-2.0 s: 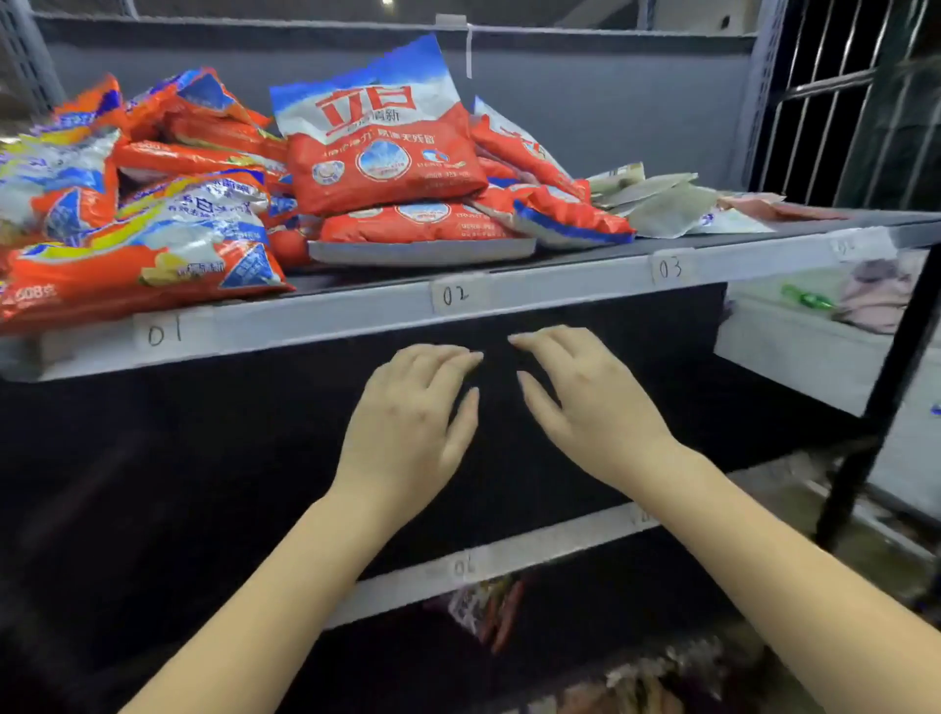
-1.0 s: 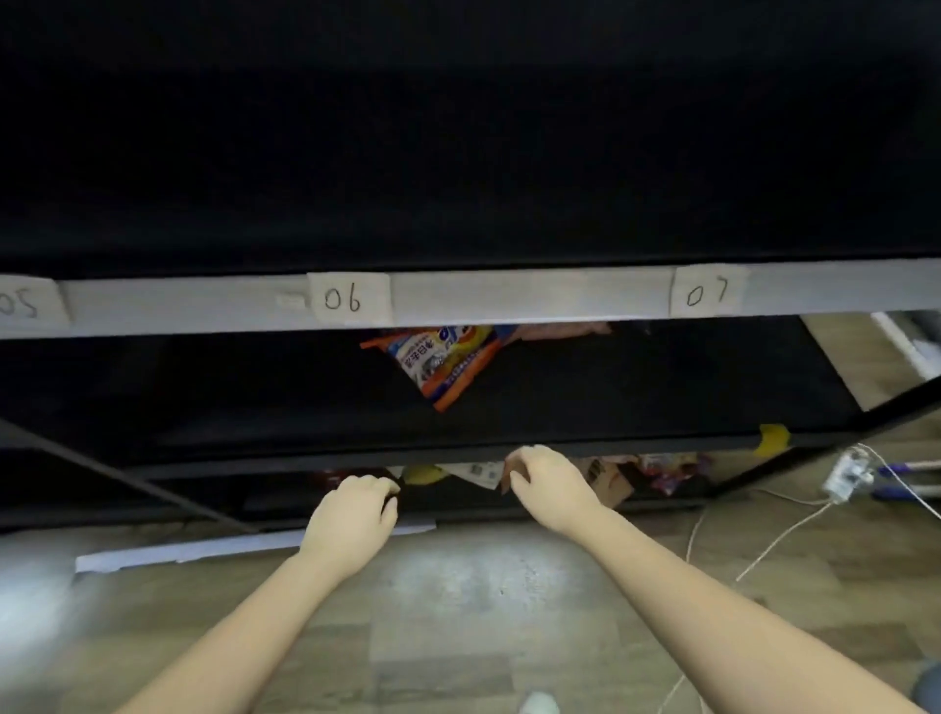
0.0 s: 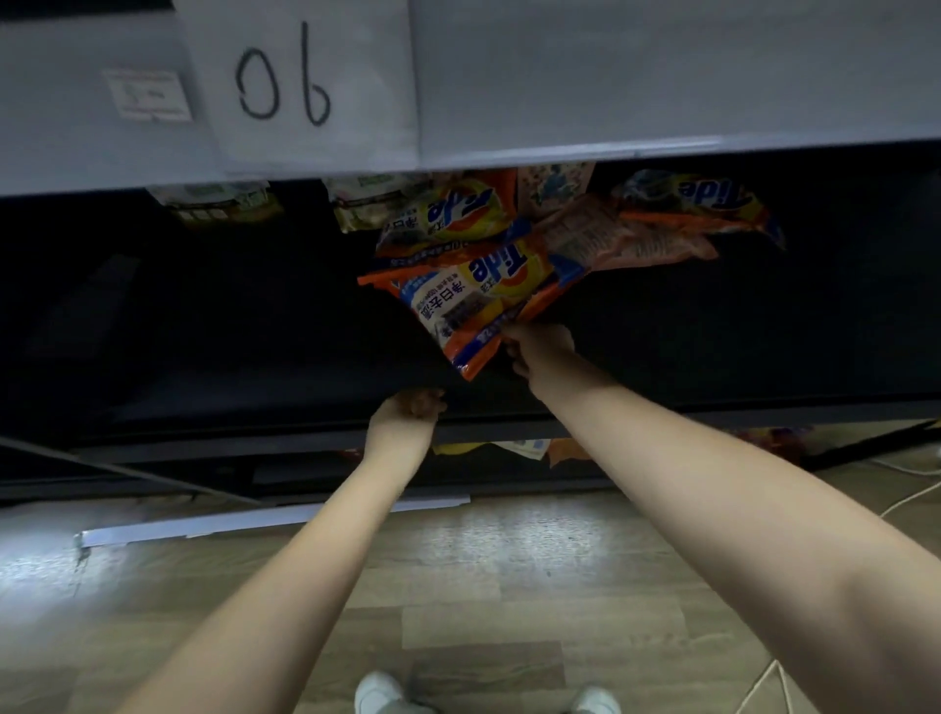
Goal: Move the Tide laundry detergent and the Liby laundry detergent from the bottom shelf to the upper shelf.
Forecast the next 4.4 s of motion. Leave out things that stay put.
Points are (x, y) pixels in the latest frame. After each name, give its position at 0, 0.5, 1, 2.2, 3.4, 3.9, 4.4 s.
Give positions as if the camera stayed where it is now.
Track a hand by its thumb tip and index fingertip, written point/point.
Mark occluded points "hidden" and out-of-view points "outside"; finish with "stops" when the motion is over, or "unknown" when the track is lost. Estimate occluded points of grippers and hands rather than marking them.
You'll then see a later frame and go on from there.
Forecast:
orange Tide detergent bag: (478, 294) (514, 399) (499, 387) hidden hidden hidden hidden
left hand: (430, 389)/(439, 387) (464, 357)/(465, 384) (458, 340)/(469, 355) unknown
right hand: (499, 326)/(506, 334) (522, 438)/(524, 445) (641, 397)/(601, 431) unknown

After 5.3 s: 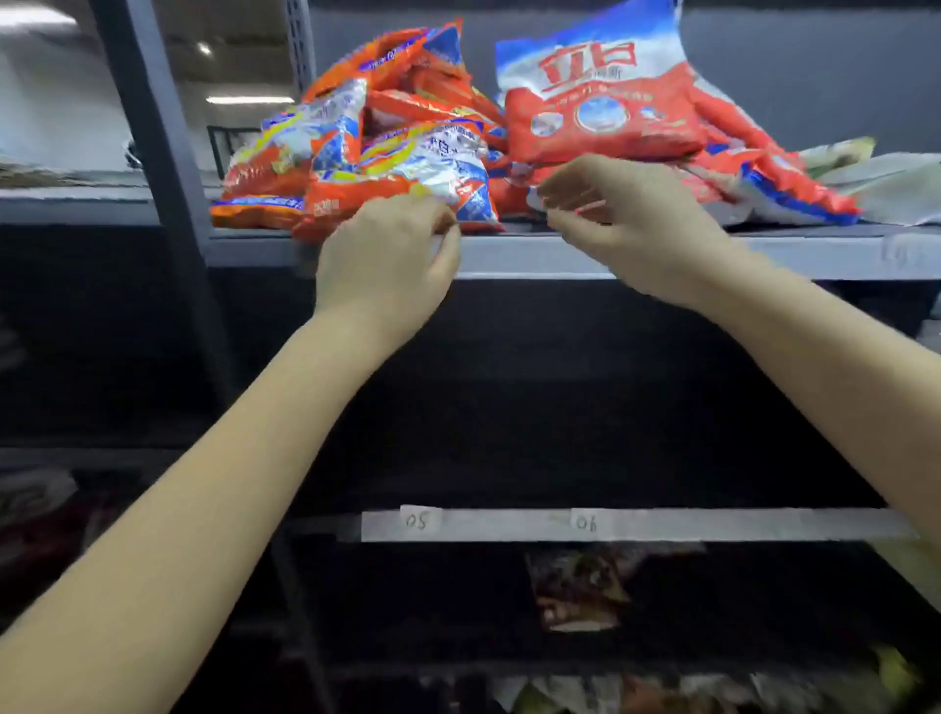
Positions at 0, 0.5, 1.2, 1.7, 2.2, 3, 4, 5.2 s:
orange Tide detergent bag: (576, 577) (576, 577) (590, 579) (592, 603) (615, 613) (807, 638) (458, 19) (404, 83)
left hand: (452, 220)/(446, 218) (547, 582)/(548, 569) (538, 595)/(536, 619) (570, 612)/(569, 620) (601, 587)/(591, 584) (778, 542)/(799, 593) (370, 57)/(370, 65) (335, 100)/(310, 85)
right hand: (554, 212)/(542, 195) (649, 608)/(631, 582) (649, 604)/(643, 621) (625, 671)/(617, 676) (693, 684)/(686, 686) (907, 690)/(819, 641) (565, 143)/(531, 127) (503, 129)/(511, 124)

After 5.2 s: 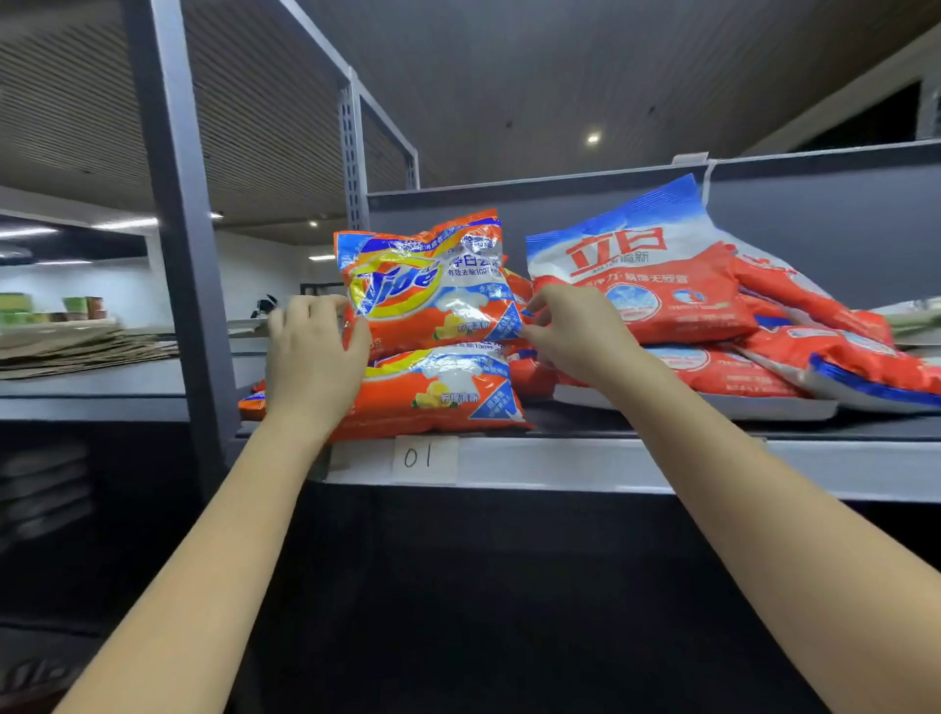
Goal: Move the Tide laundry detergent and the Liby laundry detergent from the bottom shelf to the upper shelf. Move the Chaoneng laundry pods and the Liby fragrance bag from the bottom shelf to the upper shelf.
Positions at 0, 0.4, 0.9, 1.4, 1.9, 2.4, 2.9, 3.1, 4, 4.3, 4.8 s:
white Chaoneng laundry pods pouch: outside outside outside outside outside outside outside outside (796, 630) (837, 473) outside
left hand: (358, 311)/(340, 297) (543, 586)/(529, 540) outside outside outside outside outside outside outside/(764, 611) (862, 501)/(817, 466) outside
right hand: (526, 322)/(536, 314) (614, 546)/(602, 494) outside outside outside outside outside outside outside outside outside

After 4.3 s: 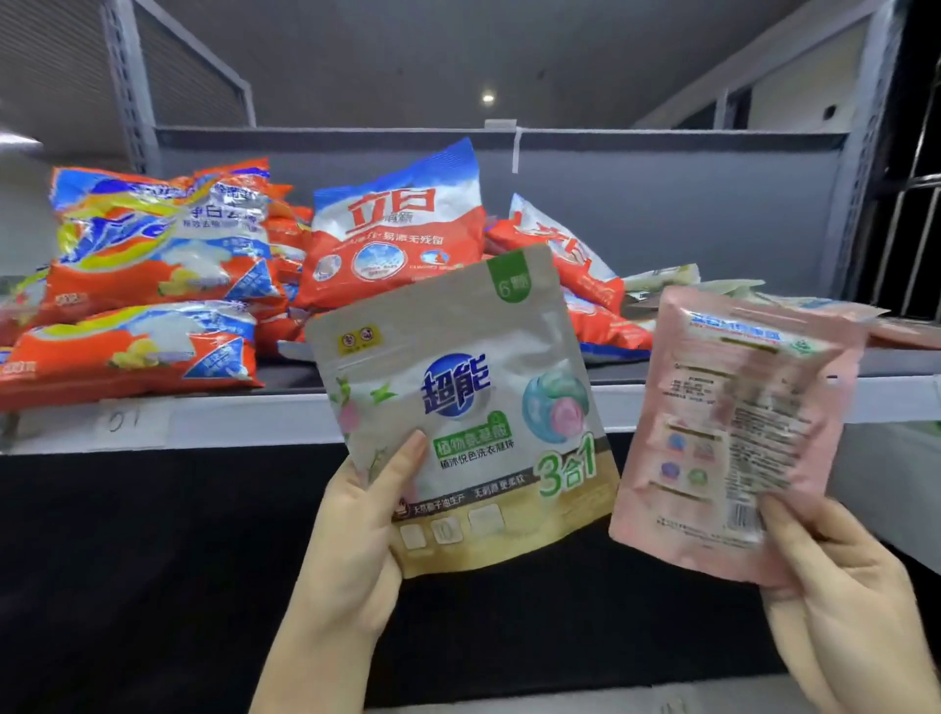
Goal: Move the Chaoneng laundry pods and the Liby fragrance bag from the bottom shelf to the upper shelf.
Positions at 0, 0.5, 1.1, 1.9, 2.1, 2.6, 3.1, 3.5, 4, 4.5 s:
white Chaoneng laundry pods pouch: (463, 412) (694, 194) (701, 279) stops
pink Liby fragrance pouch: (740, 439) outside (836, 311) (899, 333) (899, 333) hidden hidden hidden hidden hidden
left hand: (438, 433)/(443, 407) (663, 204)/(672, 192) (681, 274)/(651, 265) (814, 385)/(782, 377) (798, 525)/(793, 514) outside outside (527, 707)/(528, 697) (547, 689)/(539, 675) (520, 654)/(512, 647)
right hand: (763, 509)/(751, 480) outside (897, 306)/(894, 327) (883, 381)/(857, 351) (880, 532)/(842, 492) outside outside outside/(618, 691) (601, 707)/(592, 686) (603, 700)/(596, 685)

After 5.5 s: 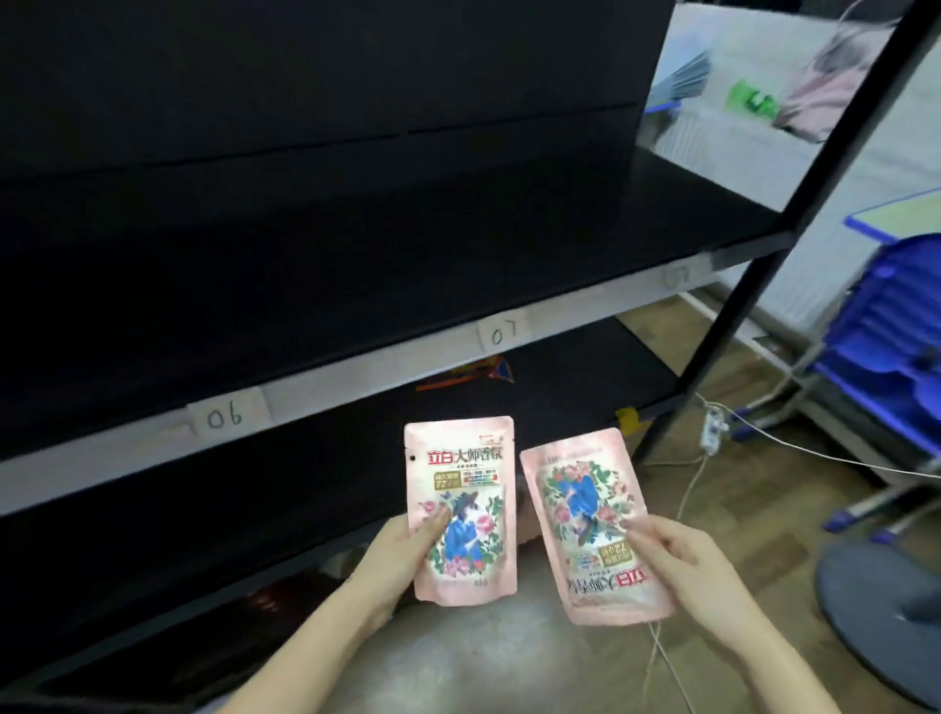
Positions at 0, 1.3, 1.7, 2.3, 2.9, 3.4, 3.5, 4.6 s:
pink Liby fragrance pouch: (595, 527) outside outside stops
pink Liby fragrance pouch: (462, 509) outside outside stops
pink Liby fragrance pouch: (319, 366) (319, 366) (319, 366) (319, 366) (319, 366) (319, 366) (319, 366) (318, 400)
left hand: (455, 509)/(466, 517) outside outside (445, 256)/(441, 280) (297, 494)/(301, 497) (255, 465)/(255, 473) (249, 461)/(247, 470) (257, 411)/(253, 411)
right hand: (622, 539)/(607, 542) outside outside (560, 263)/(526, 228) (406, 468)/(398, 456) (329, 452)/(328, 441) (323, 435)/(327, 428) (313, 415)/(325, 406)

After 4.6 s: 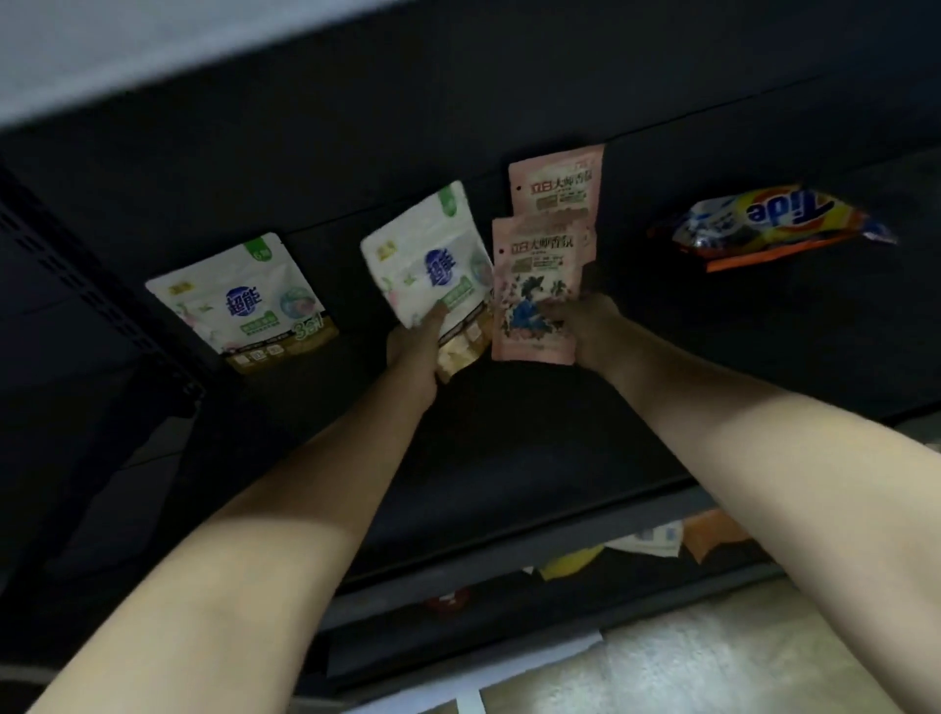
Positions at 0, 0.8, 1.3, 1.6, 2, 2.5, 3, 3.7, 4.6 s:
left hand: (447, 301)/(437, 308) outside unknown
right hand: (527, 311)/(539, 304) outside unknown

